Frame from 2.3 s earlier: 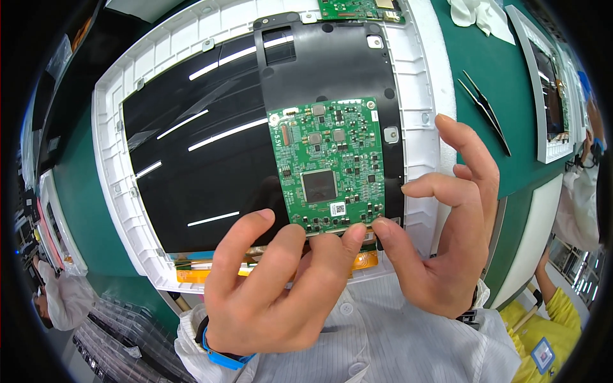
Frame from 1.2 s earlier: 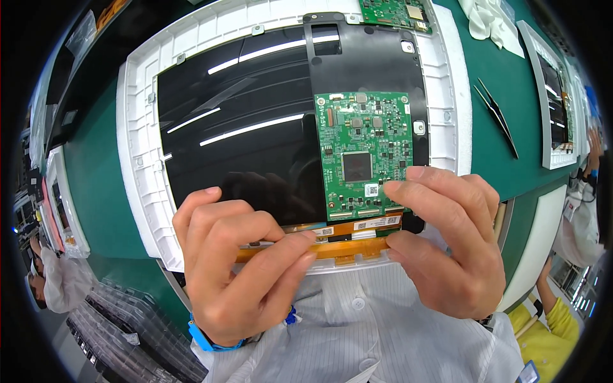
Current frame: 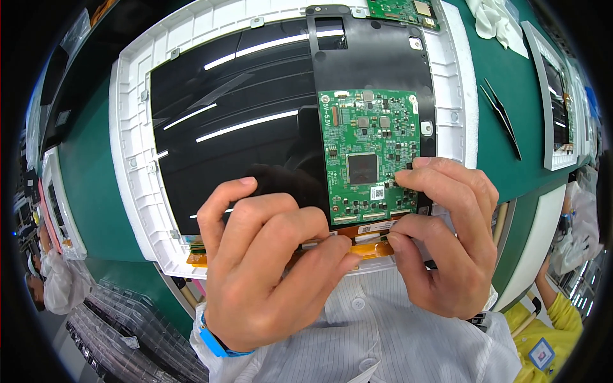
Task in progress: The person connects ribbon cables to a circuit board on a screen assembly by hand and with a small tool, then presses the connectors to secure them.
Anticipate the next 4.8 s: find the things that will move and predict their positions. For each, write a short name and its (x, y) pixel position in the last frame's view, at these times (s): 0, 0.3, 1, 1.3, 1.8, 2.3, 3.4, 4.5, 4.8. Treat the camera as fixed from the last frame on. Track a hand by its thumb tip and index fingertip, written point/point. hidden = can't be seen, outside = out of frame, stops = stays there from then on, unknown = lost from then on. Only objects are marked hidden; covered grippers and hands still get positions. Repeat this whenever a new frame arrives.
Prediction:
left hand: (347, 268)/(336, 244) (346, 246)/(329, 237) (361, 245)/(327, 233) (361, 258)/(345, 237) (355, 251)/(348, 236) (349, 251)/(340, 240) (344, 245)/(327, 232) (344, 243)/(322, 235) (344, 242)/(322, 234)
right hand: (400, 238)/(409, 231) (398, 235)/(406, 221) (381, 248)/(389, 229) (379, 251)/(399, 236) (380, 250)/(389, 238) (377, 236)/(382, 236) (375, 242)/(378, 230) (373, 251)/(374, 232) (378, 246)/(392, 229)

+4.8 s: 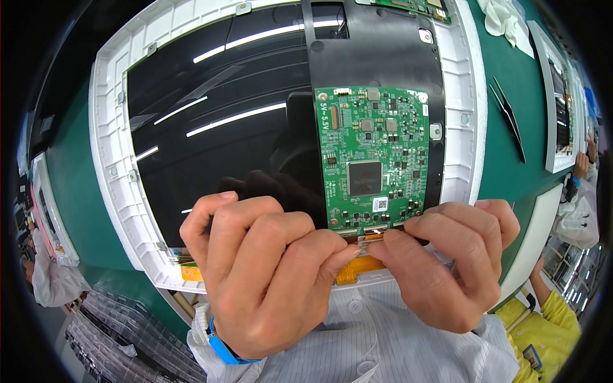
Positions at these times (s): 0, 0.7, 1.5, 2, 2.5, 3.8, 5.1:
orange ribbon cable with white barcode label: (368, 241) (368, 241) (368, 241) (368, 238) (369, 236) (366, 239) (383, 242)
right hand: (379, 254)/(395, 239) (375, 258)/(397, 238) (376, 250)/(395, 235) (374, 246)/(394, 233) (381, 239)/(397, 233) (380, 242)/(392, 229) (401, 229)/(417, 215)

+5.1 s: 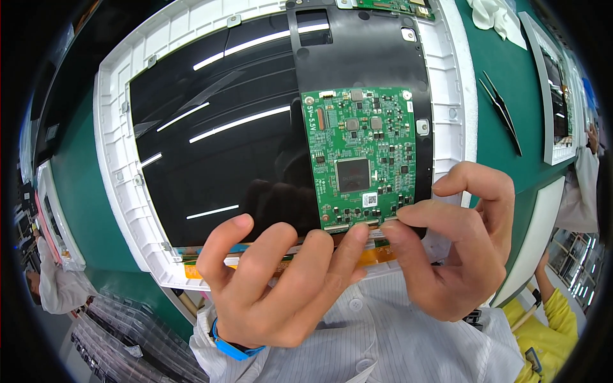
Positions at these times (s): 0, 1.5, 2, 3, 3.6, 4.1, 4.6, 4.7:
long orange ribbon cable: (366, 258) (345, 235) (338, 237) stops
left hand: (362, 269)/(349, 234) (328, 250)/(303, 243) (327, 247)/(296, 243) (341, 250)/(294, 241) (335, 247)/(291, 242) (328, 247)/(293, 244) stops
right hand: (397, 225)/(409, 210) (375, 248)/(374, 239) (359, 248)/(352, 232) (349, 253)/(358, 236) (349, 248)/(348, 238) (350, 248)/(351, 241) (351, 247)/(369, 227) (350, 247)/(366, 228)

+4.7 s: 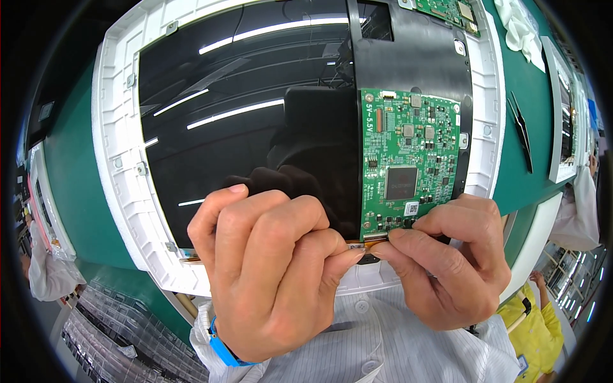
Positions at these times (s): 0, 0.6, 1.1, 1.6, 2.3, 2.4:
long orange ribbon cable: (362, 245) (366, 246) (361, 244) (363, 245) (325, 246) (325, 246)
left hand: (352, 254)/(318, 249) (348, 250)/(317, 247) (353, 248)/(319, 246) (347, 249)/(319, 248) (223, 238)/(195, 223) (192, 233)/(163, 216)
right hand: (373, 253)/(398, 236) (395, 244)/(403, 233) (385, 255)/(378, 242) (386, 273)/(375, 259) (433, 249)/(441, 224) (447, 245)/(463, 216)

